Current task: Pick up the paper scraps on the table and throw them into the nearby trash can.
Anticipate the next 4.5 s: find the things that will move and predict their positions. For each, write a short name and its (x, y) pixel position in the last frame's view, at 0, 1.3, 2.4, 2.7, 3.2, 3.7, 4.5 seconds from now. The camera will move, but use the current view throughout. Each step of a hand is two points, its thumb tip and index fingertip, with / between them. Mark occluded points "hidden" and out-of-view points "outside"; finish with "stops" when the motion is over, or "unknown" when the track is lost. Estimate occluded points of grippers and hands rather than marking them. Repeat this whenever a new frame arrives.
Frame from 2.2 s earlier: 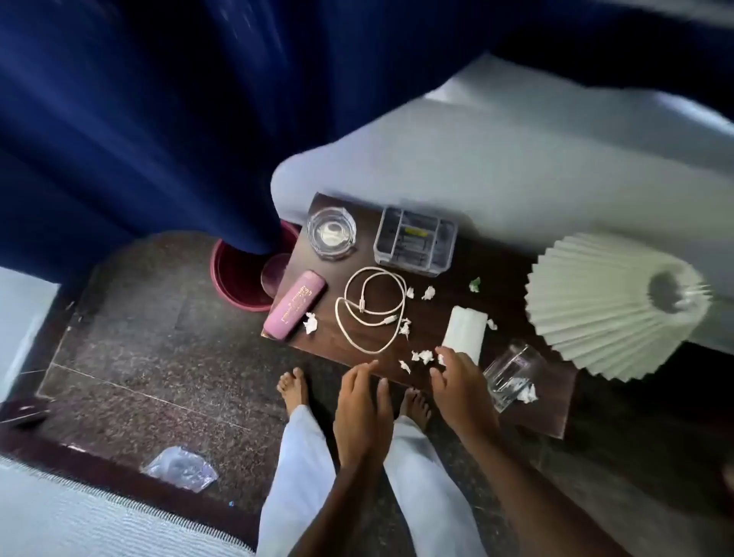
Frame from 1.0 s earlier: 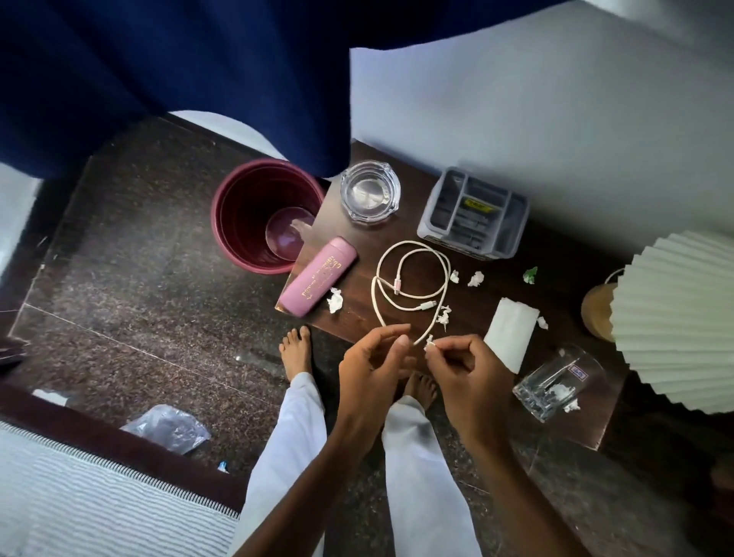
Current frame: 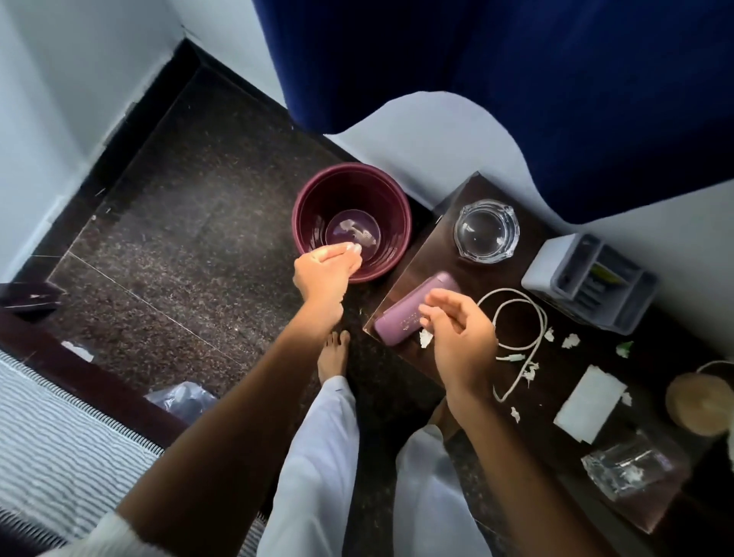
white paper scrap: (425, 338) (422, 350) (386, 264) (377, 242) (370, 243) hidden hidden
left hand: (361, 253)/(352, 249) (372, 341)/(375, 335) (422, 284)/(422, 296) (370, 250)/(374, 245) (358, 249)/(350, 233) (445, 298)/(454, 294) (514, 390)/(521, 388)
right hand: (434, 312)/(433, 296) (427, 350)/(425, 352) (460, 362)/(460, 345) (460, 340)/(464, 324) (447, 320)/(453, 309) (518, 375)/(520, 366) (533, 379)/(529, 374)

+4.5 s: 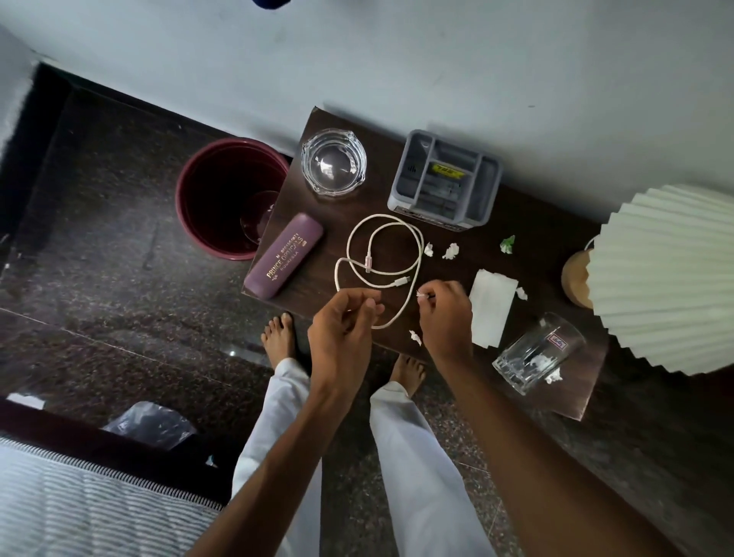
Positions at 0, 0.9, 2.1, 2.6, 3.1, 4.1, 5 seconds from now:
white paper scrap: (422, 295) (349, 258) hidden hidden hidden hidden hidden
white paper scrap: (429, 249) (429, 249) (429, 249) (429, 249) (430, 250) (367, 249) hidden
left hand: (367, 302)/(376, 299) (343, 270)/(343, 261) (175, 165)/(212, 178) (330, 215)/(357, 221) (371, 239)/(389, 242) (366, 250)/(370, 238) (228, 199)/(231, 199)
right hand: (425, 297)/(421, 294) (353, 274)/(358, 257) (347, 251)/(361, 234) (433, 261)/(437, 244) (433, 252)/(432, 241) (378, 253)/(375, 240) (312, 229)/(311, 209)

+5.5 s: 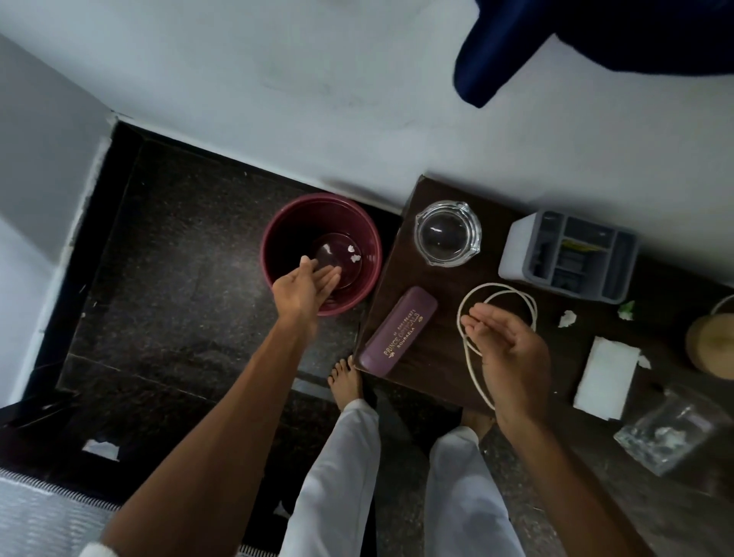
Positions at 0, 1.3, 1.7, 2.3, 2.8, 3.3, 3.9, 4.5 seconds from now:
white paper scrap: (567, 318) (565, 331) (491, 308) (395, 279) (325, 258) hidden hidden hidden
left hand: (306, 261)/(320, 267) (531, 330)/(533, 320) (557, 343)/(546, 334) (421, 287)/(422, 277) (326, 263)/(326, 255) (323, 273)/(328, 265) (505, 359)/(515, 349) (524, 384)/(533, 374)
right hand: (474, 324)/(475, 307) (563, 330)/(561, 326) (546, 346)/(557, 339) (475, 332)/(477, 306) (443, 321)/(446, 299) (486, 332)/(490, 316) (529, 417)/(533, 398) (559, 391)/(559, 393)

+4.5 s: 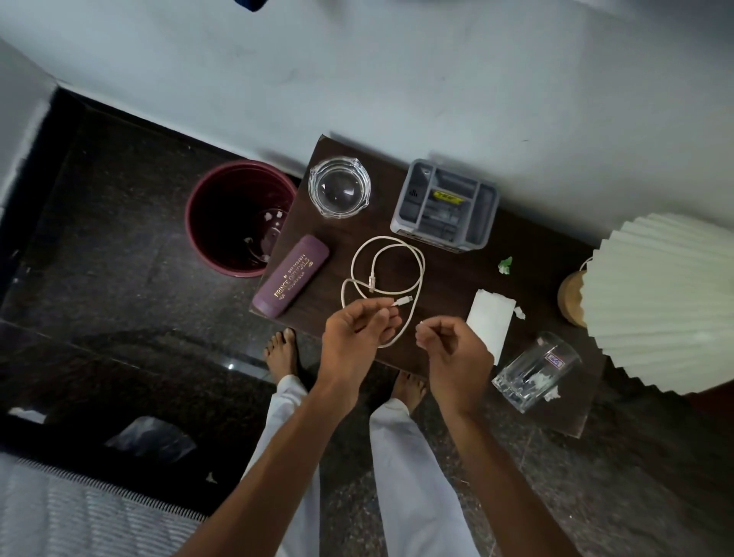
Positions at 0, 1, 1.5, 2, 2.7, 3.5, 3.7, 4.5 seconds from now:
green paper scrap: (505, 265) (505, 265) (505, 265) (505, 265) (506, 265) (449, 280) (432, 284) hidden
left hand: (385, 313)/(394, 304) (287, 239)/(286, 244) (217, 228)/(219, 222) (237, 199)/(253, 201) (402, 259)/(414, 257) (416, 273)/(424, 272) (413, 277)/(422, 268) (314, 245)/(317, 240)
right hand: (423, 324)/(423, 326) (335, 291)/(345, 266) (320, 272)/(332, 247) (340, 270)/(355, 245) (503, 281)/(515, 266) (478, 280)/(480, 275) (432, 285)/(433, 278) (333, 267)/(344, 250)

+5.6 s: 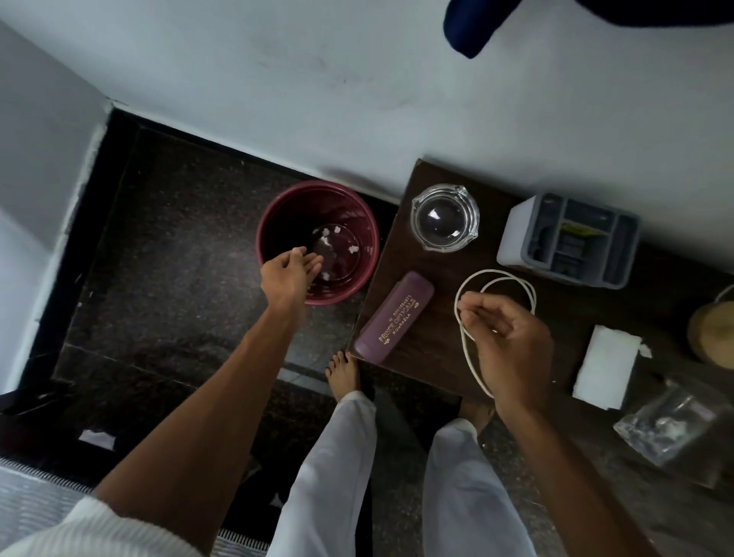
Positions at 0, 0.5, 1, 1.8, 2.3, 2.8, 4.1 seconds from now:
small white paper scrap: (645, 350) (645, 350) (644, 348) (615, 332) hidden hidden hidden
left hand: (297, 254)/(306, 255) (481, 284)/(498, 282) (563, 331)/(576, 329) (495, 295)/(504, 287) (485, 316)/(487, 310) (410, 282)/(405, 278) (398, 258)/(419, 259)
right hand: (466, 313)/(465, 298) (600, 357)/(597, 347) (652, 358)/(651, 342) (618, 334)/(616, 333) (495, 319)/(492, 307) (432, 306)/(430, 278) (494, 328)/(500, 302)

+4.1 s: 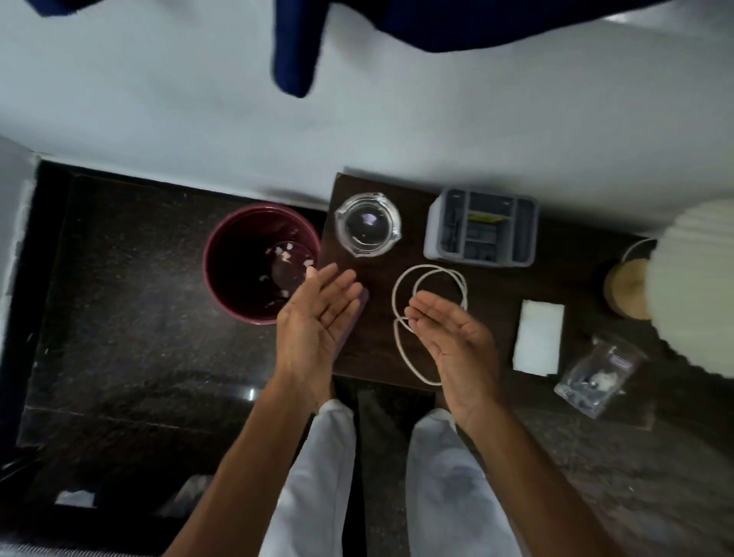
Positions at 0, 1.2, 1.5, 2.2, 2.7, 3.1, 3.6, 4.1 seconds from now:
crumpled white paper scrap: (606, 381) (602, 383) (602, 382) (609, 392) (589, 392) (507, 360) (408, 339) (329, 328)
left hand: (313, 271)/(338, 268) (548, 362)/(557, 356) (539, 363)/(547, 356) (546, 363)/(552, 357) (618, 399)/(596, 379) (495, 364)/(498, 358) (403, 357)/(394, 358) (319, 331)/(322, 329)
right hand: (415, 321)/(418, 296) (590, 392)/(610, 373) (590, 388)/(603, 375) (618, 397)/(621, 394) (596, 406)/(601, 396) (521, 372)/(522, 364) (416, 349)/(416, 317) (336, 322)/(327, 314)

